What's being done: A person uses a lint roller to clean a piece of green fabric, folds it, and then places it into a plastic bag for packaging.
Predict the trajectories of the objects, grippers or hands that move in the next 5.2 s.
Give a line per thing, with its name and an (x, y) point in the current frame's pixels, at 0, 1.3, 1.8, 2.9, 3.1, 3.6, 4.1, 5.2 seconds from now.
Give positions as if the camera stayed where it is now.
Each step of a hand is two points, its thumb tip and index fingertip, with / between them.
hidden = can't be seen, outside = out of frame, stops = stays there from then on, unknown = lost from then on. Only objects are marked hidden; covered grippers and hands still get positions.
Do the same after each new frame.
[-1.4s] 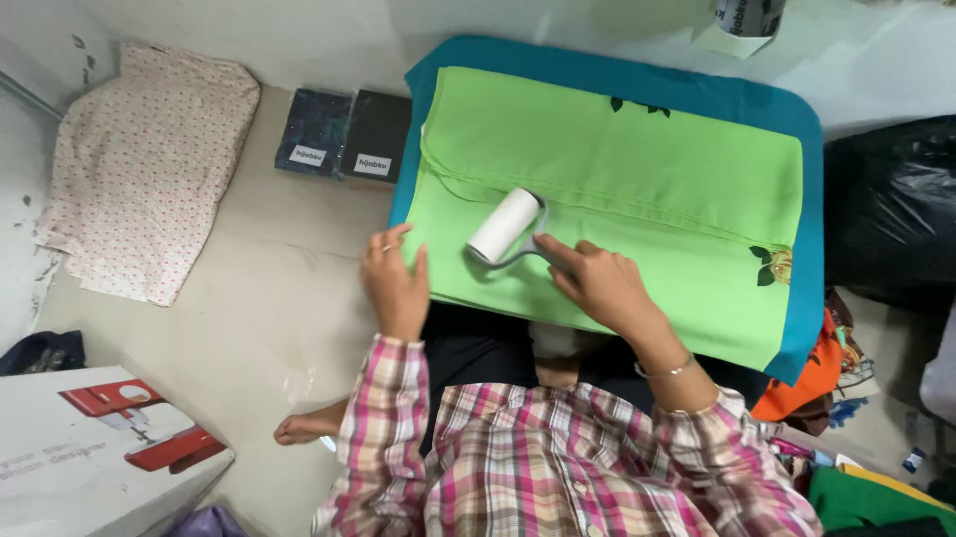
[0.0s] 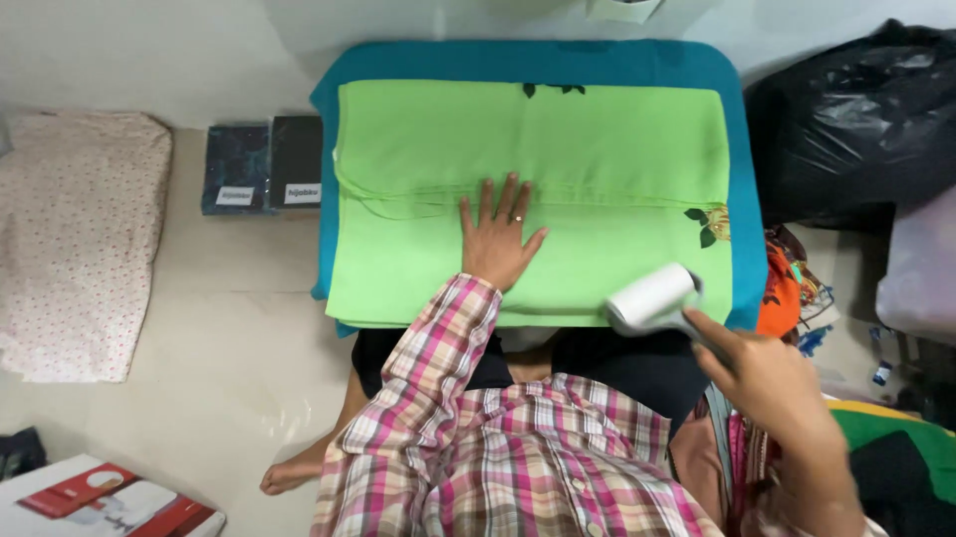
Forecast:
white lint roller with grey handle: (659, 304) (705, 106) (696, 118) (403, 90) (421, 159) (407, 164) (435, 160) (526, 157)
left hand: (544, 230)/(523, 184) (548, 231)/(541, 190) (548, 231)/(540, 191) (409, 196)/(393, 181) (393, 182)/(373, 170) (378, 183)/(356, 160) (400, 183)/(387, 165) (410, 194)/(391, 168)
right hand: (700, 354)/(691, 309) (700, 140)/(713, 115) (696, 151)/(719, 135) (416, 136)/(422, 115) (432, 210)/(432, 170) (420, 215)/(423, 178) (447, 212)/(447, 171) (525, 210)/(534, 167)

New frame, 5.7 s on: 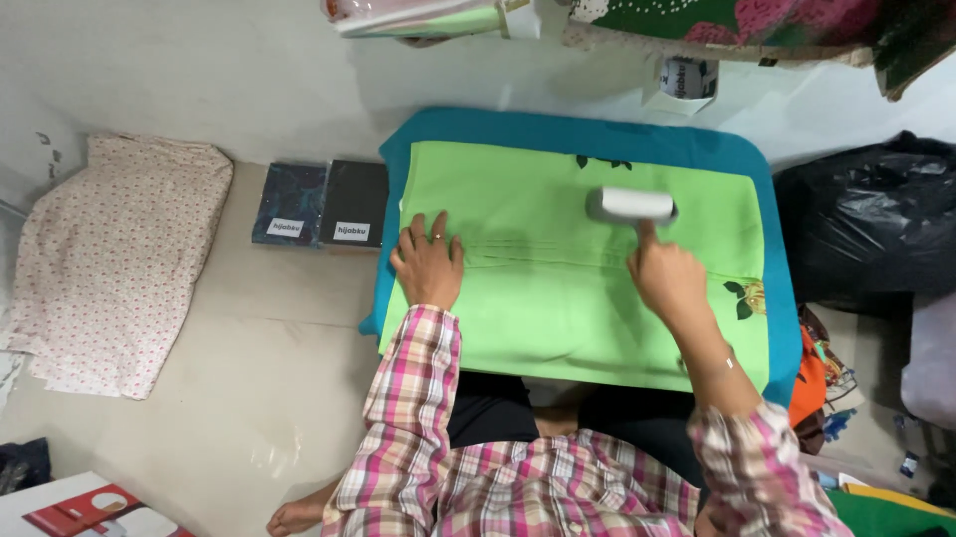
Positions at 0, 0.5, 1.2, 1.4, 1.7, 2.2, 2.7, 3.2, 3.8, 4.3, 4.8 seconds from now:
white lint roller with grey handle: (638, 210) (711, 215) (741, 233) (742, 279) (745, 193) (704, 296) (413, 274) (554, 344) (598, 334) (627, 346) (688, 355)
left hand: (457, 242)/(443, 215) (458, 241)/(444, 215) (454, 241)/(442, 216) (454, 242)/(442, 216) (455, 243)/(443, 218) (450, 266)/(415, 234) (380, 345)/(378, 351) (423, 307)/(413, 285) (475, 276)/(458, 239) stops
right hand: (636, 255)/(644, 222) (707, 256)/(715, 232) (733, 280)/(745, 252) (741, 330)/(750, 302) (739, 234)/(750, 211) (734, 361)/(732, 316) (468, 303)/(446, 281) (608, 388)/(589, 351) (651, 383)/(637, 339) (678, 403)/(665, 357) (731, 417)/(726, 372)

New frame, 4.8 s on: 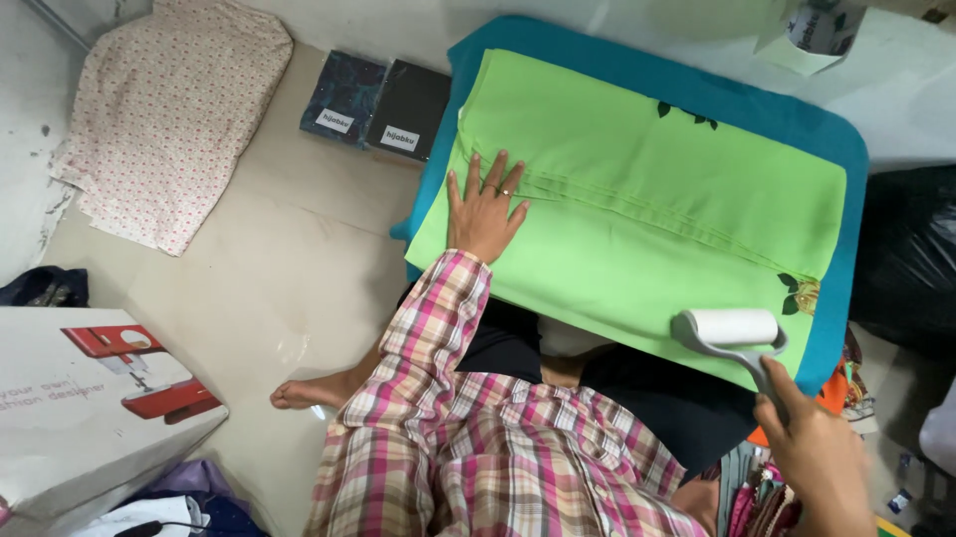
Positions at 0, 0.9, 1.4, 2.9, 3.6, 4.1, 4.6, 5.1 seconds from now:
white lint roller with grey handle: (736, 336) (808, 254) (827, 171) (807, 185) (746, 222) (739, 185) (734, 125) (655, 121)
right hand: (765, 405)/(773, 361) (812, 309)/(835, 278) (804, 217)/(819, 191) (781, 217)/(798, 199) (729, 271)/(745, 242) (718, 231)/(733, 198) (715, 169)/(732, 141) (643, 171)/(657, 140)

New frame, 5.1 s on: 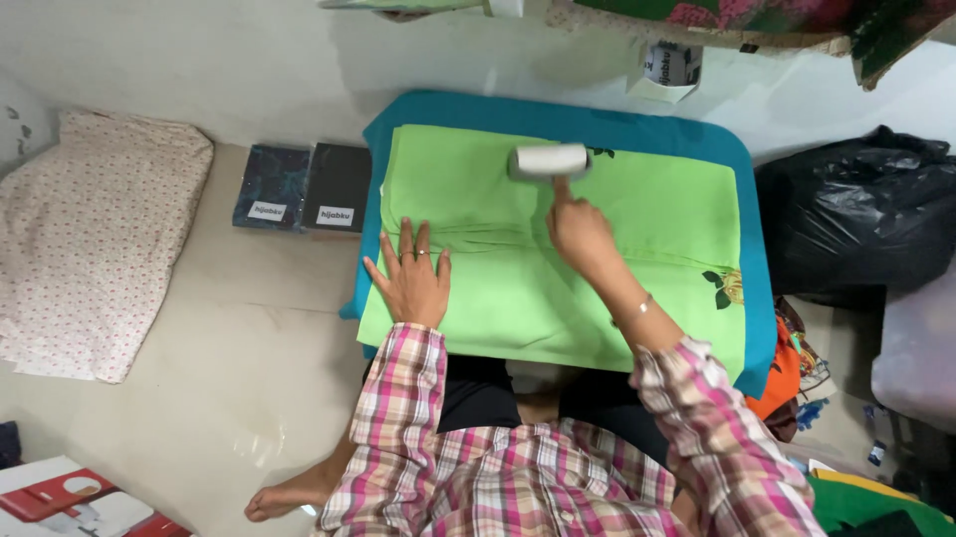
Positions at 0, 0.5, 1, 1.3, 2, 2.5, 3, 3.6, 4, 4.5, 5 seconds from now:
white lint roller with grey handle: (553, 166) (478, 184) (466, 215) (512, 151) (609, 193) (716, 232) outside outside outside hidden hidden
light green fabric with rose print: (559, 249) (559, 249) (559, 249) (559, 249) (559, 249) (559, 249) (559, 249) (559, 249) (559, 249) (580, 282) (581, 251)
left hand: (445, 255)/(424, 226) (447, 256)/(424, 228) (447, 258)/(418, 229) (448, 256)/(418, 228) (447, 255)/(418, 227) (445, 258)/(417, 228) (442, 256)/(412, 227) (442, 254)/(413, 225) (457, 190)/(455, 157) (426, 167)/(419, 154) (394, 135)/(395, 123)
right hand: (553, 212)/(560, 181) (492, 232)/(489, 200) (485, 267)/(479, 227) (525, 199)/(524, 161) (606, 240)/(614, 205) (712, 276)/(723, 251) outside (943, 187)/outside (773, 218)/(772, 205) (729, 209)/(746, 193) (825, 192)/(835, 184)

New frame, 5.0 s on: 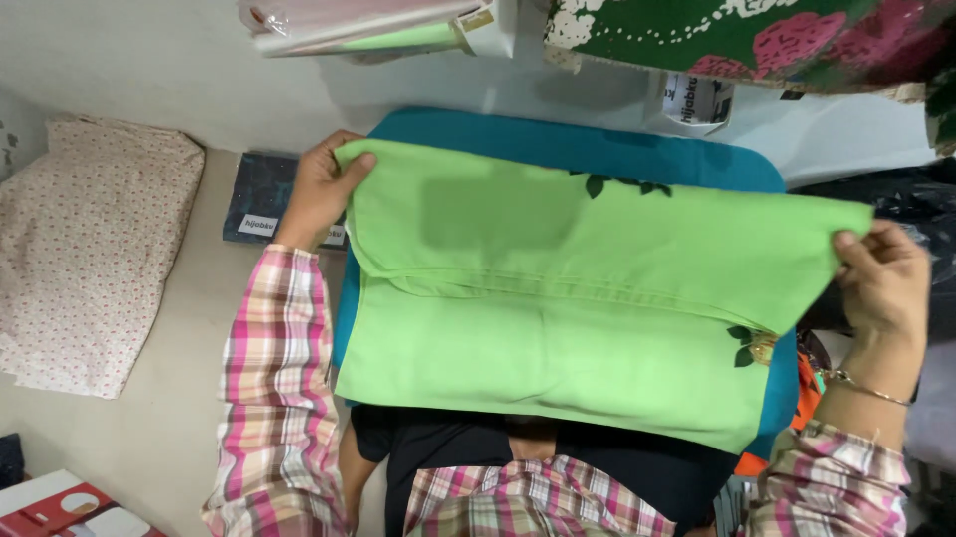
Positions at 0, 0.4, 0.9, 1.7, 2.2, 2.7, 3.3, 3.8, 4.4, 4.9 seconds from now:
white lint roller with grey handle: hidden hidden hidden hidden hidden hidden (581, 260) (613, 285) (396, 285) (443, 317)
light green fabric with rose print: (571, 292) (576, 268) (561, 258) (563, 258) (573, 264) (564, 254) stops
left hand: (373, 163)/(375, 150) (399, 129)/(399, 121) (426, 363)/(425, 332) (394, 354)/(394, 353) (394, 330)/(383, 326) (408, 318)/(399, 297) (463, 302)/(457, 280) (377, 323)/(366, 300) (363, 335)/(357, 313) (369, 322)/(356, 305)
right hand: (846, 235)/(857, 228) (798, 190)/(807, 187) (743, 319)/(769, 286) (751, 357)/(761, 344) unknown

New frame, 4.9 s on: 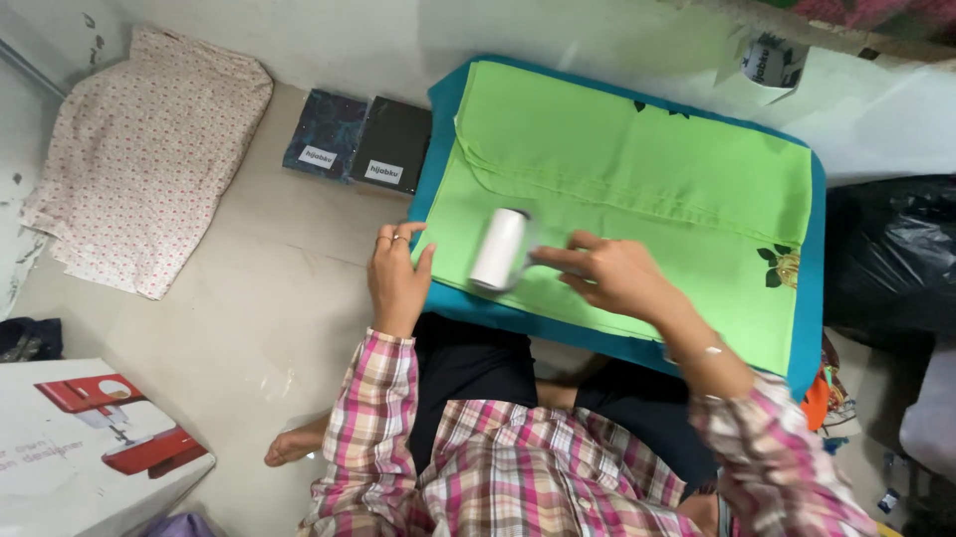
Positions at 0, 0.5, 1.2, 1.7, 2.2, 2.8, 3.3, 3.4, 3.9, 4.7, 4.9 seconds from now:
white lint roller with grey handle: (508, 251) (558, 290) (631, 314) (631, 288) (679, 256) (727, 277) (790, 275) (778, 310) (804, 274) (704, 247) (704, 332)
left hand: (434, 250)/(425, 232) (510, 224)/(511, 207) (536, 255)/(517, 209) stops
right hand: (565, 280)/(535, 256) (618, 325)/(591, 299) (633, 370)/(651, 327) (628, 350)/(641, 312) (672, 310)/(688, 279) (722, 327)/(735, 300) (775, 327)/(800, 298) (768, 362)/(792, 331) (783, 325)/(812, 296) (700, 303)/(712, 272) (705, 393)/(716, 358)

